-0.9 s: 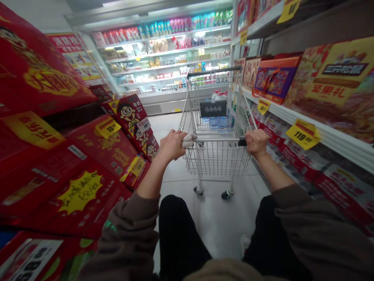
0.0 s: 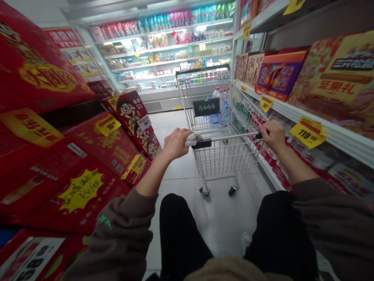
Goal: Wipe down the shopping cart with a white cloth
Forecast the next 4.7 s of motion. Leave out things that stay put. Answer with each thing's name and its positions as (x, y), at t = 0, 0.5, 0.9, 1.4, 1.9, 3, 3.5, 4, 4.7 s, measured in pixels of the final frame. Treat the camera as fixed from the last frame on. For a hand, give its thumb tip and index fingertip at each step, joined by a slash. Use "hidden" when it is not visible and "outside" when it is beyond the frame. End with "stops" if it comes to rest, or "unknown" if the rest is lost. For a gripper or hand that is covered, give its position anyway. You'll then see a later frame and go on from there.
metal wire shopping cart: (214, 130) (217, 130) (217, 131) (214, 132) (209, 130) (193, 134) (184, 137) stops
white cloth: (192, 139) (220, 145) (228, 146) (213, 139) (226, 149) (229, 155) (233, 155) (234, 177) (223, 181)
left hand: (187, 147)/(196, 137) (212, 153)/(222, 145) (219, 156)/(230, 147) (206, 149)/(216, 139) (219, 154)/(233, 145) (224, 152)/(233, 148) (228, 155)/(236, 150) (228, 183)/(235, 170) (218, 188)/(224, 175)
right hand: (259, 126)/(260, 133) (231, 136)/(231, 147) (245, 140)/(247, 151) (243, 144)/(245, 155) (248, 142)/(251, 152) (264, 136)/(268, 146) (259, 132)/(262, 142) (260, 130)/(263, 131) (217, 133)/(216, 136)

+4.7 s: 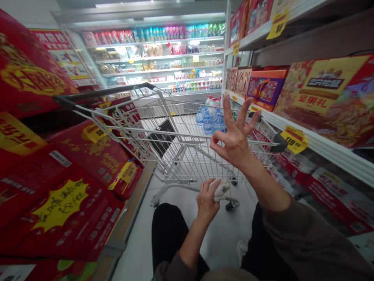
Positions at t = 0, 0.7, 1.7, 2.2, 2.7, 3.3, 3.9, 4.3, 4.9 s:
metal wire shopping cart: (180, 146) (180, 146) (180, 146) (180, 146) (180, 146) (183, 141) (185, 140) stops
white cloth: (220, 189) (203, 184) (227, 133) (222, 138) (225, 137) (271, 138) (276, 139) (245, 142) (267, 145)
left hand: (215, 196)/(220, 182) (212, 185)/(201, 174) (203, 192)/(205, 176) unknown
right hand: (215, 141)/(213, 144) (205, 190)/(210, 166) (224, 147)/(223, 133) (226, 147)/(219, 139) (227, 147)/(222, 138) (269, 147)/(267, 138) (269, 151)/(272, 136) (246, 155)/(240, 138) (257, 155)/(266, 140)

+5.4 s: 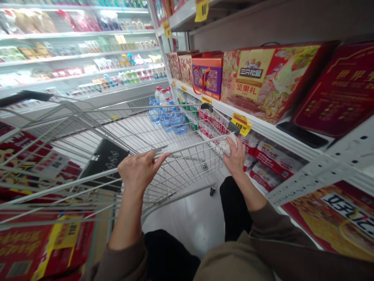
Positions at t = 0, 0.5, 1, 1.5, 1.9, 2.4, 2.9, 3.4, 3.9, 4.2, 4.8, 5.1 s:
white cloth: (230, 145) (227, 141) (228, 140) (220, 142) (197, 148) (217, 140) (218, 138) (204, 147) (214, 149) (213, 152) (212, 149) (215, 147)
left hand: (167, 154)/(150, 164) (167, 154)/(150, 164) (168, 153)/(151, 163) (168, 153)/(153, 162) (170, 154)/(154, 161) (171, 152)/(157, 159) (170, 150)/(157, 157) (170, 150)/(155, 158) stops
right hand: (227, 153)/(227, 141) (225, 151)/(224, 137) (226, 148)/(227, 135) (219, 150)/(218, 134) (202, 157)/(195, 139) (213, 149)/(215, 133) (215, 145)/(214, 132) (203, 156)/(201, 140) (214, 154)/(212, 144) (212, 156)/(210, 148) (212, 154)/(210, 146) (216, 152)/(213, 143)

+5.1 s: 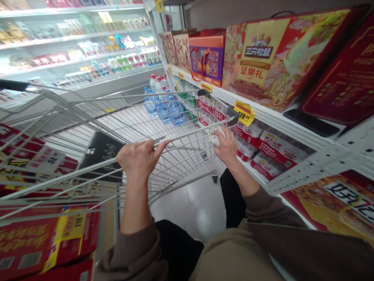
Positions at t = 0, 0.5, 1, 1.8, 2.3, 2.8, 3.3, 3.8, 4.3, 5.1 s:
metal wire shopping cart: (140, 144) (140, 145) (142, 145) (139, 149) (138, 150) (137, 149) (137, 150) (137, 150) (135, 154) (135, 154)
white cloth: (217, 137) (229, 134) (212, 137) (205, 138) (201, 143) (200, 147) (197, 142) (196, 149) (189, 157) (190, 174)
left hand: (167, 141)/(151, 151) (167, 140)/(153, 150) (169, 138)/(153, 148) (169, 139)/(154, 147) (167, 138)/(154, 147) (169, 138)/(155, 146) (170, 138)/(155, 147) (169, 137)/(157, 146) (176, 168)/(174, 163) (180, 170)/(187, 162)
right hand: (217, 142)/(215, 133) (228, 141)/(229, 128) (212, 144)/(211, 130) (206, 147)/(199, 132) (205, 151)/(194, 137) (202, 151)/(193, 140) (199, 150)/(189, 138) (199, 155)/(189, 143) (194, 169)/(185, 168) (191, 178)/(186, 160)

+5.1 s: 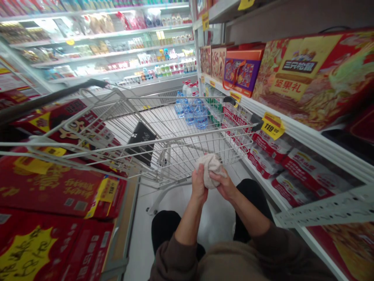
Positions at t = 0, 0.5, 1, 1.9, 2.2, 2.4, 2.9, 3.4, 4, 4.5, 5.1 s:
metal wire shopping cart: (169, 142) (169, 142) (169, 141) (169, 141) (169, 142) (168, 142) (169, 142) (168, 143) (164, 146) (161, 148) (157, 148)
white cloth: (209, 169) (212, 174) (224, 125) (205, 131) (206, 131) (223, 127) (209, 130) (195, 133) (181, 137) (181, 136) (157, 142)
right hand: (210, 172)/(207, 157) (211, 184)/(214, 173) (222, 130)/(221, 119) (204, 140)/(200, 124) (200, 135)/(201, 127) (219, 129)/(220, 124) (211, 135)/(207, 127) (198, 139)/(193, 129) (181, 143)/(174, 132) (180, 141)/(173, 133) (154, 149)/(147, 140)

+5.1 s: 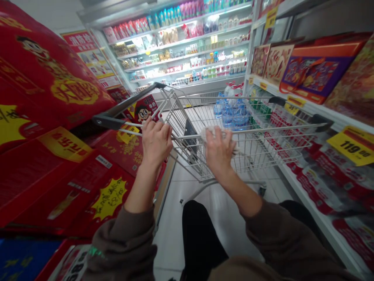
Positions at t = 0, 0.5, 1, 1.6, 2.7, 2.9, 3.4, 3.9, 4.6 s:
metal wire shopping cart: (210, 140) (202, 142) (198, 143) (198, 142) (197, 144) (196, 143) (196, 143) (195, 144) (202, 141)
white cloth: (213, 134) (191, 131) (154, 119) (146, 120) (191, 152) (174, 138) (168, 139) (195, 153) (194, 143)
left hand: (173, 129)/(174, 134) (137, 131)/(142, 122) (123, 129)/(128, 117) (127, 123)/(127, 107) (173, 158)/(171, 139) (160, 151)/(162, 133) (150, 143)/(150, 128) (174, 147)/(175, 130) (177, 143)/(171, 128)
right hand: (210, 140)/(204, 131) (190, 137)/(185, 129) (164, 131)/(152, 119) (154, 130)/(142, 123) (187, 156)/(179, 150) (177, 150)/(167, 142) (170, 152)/(161, 143) (192, 156)/(183, 150) (197, 154)/(188, 147)

